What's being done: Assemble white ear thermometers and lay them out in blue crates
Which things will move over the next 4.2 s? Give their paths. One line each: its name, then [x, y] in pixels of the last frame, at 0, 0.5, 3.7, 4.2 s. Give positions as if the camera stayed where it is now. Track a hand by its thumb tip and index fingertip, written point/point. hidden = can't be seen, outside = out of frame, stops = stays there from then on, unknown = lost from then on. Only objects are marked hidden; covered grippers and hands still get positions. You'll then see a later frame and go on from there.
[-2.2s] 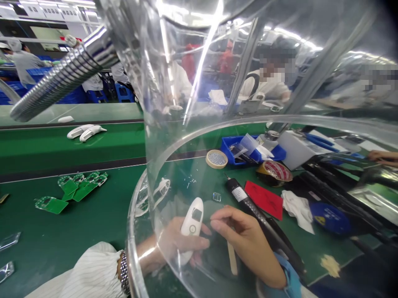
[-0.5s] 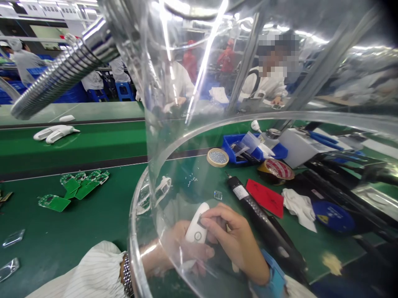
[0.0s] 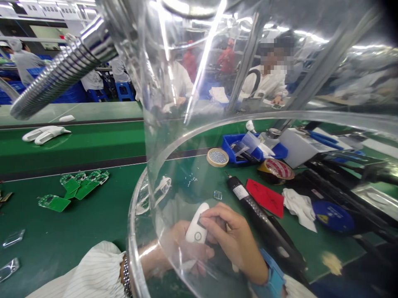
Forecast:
white thermometer front cover with display window: [197, 228] [198, 229] [390, 253] [381, 260]
white ear thermometer body with green circuit board: [159, 193] [159, 193] outside [380, 250]
left hand: [223, 251]/[212, 246] [216, 250]/[214, 244] outside [394, 256]/[390, 262]
right hand: [202, 216]/[200, 222] [207, 212]/[206, 205] [381, 240]/[374, 237] [372, 246]/[368, 242]

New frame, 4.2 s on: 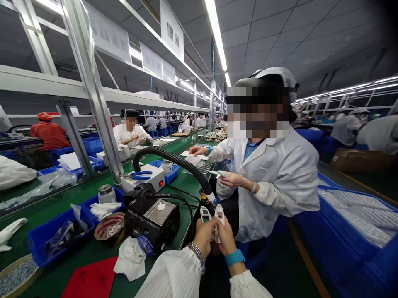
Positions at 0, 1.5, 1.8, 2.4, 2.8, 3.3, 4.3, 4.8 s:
white thermometer front cover with display window: [220, 219] hidden hidden outside outside outside hidden hidden

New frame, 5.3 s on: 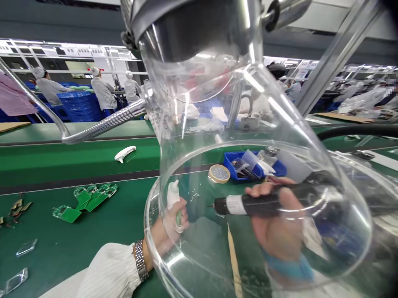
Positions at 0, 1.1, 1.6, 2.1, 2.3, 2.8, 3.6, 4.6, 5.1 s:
black electric screwdriver: hidden [272, 195] [276, 195] [286, 198] [286, 199] [284, 202] [286, 211] [264, 221] [263, 220]
left hand: [187, 200]/[182, 202] [194, 204]/[189, 198] [196, 199]/[188, 195] [197, 201]/[188, 197] [197, 201]/[190, 199] [196, 204]/[190, 201] [190, 197]/[186, 199] [189, 197]/[184, 204] unknown

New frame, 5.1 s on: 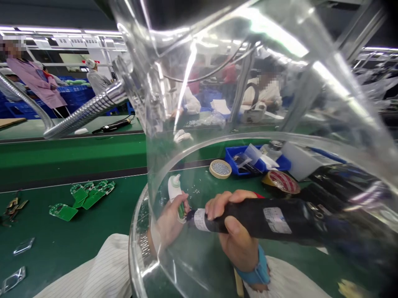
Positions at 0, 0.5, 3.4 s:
white ear thermometer body with green circuit board: [178, 202] [180, 204] [192, 210]
black electric screwdriver: [267, 219] [308, 243] [267, 234]
right hand: [225, 216]/[234, 202] [286, 251]/[292, 215] [253, 243]/[240, 226]

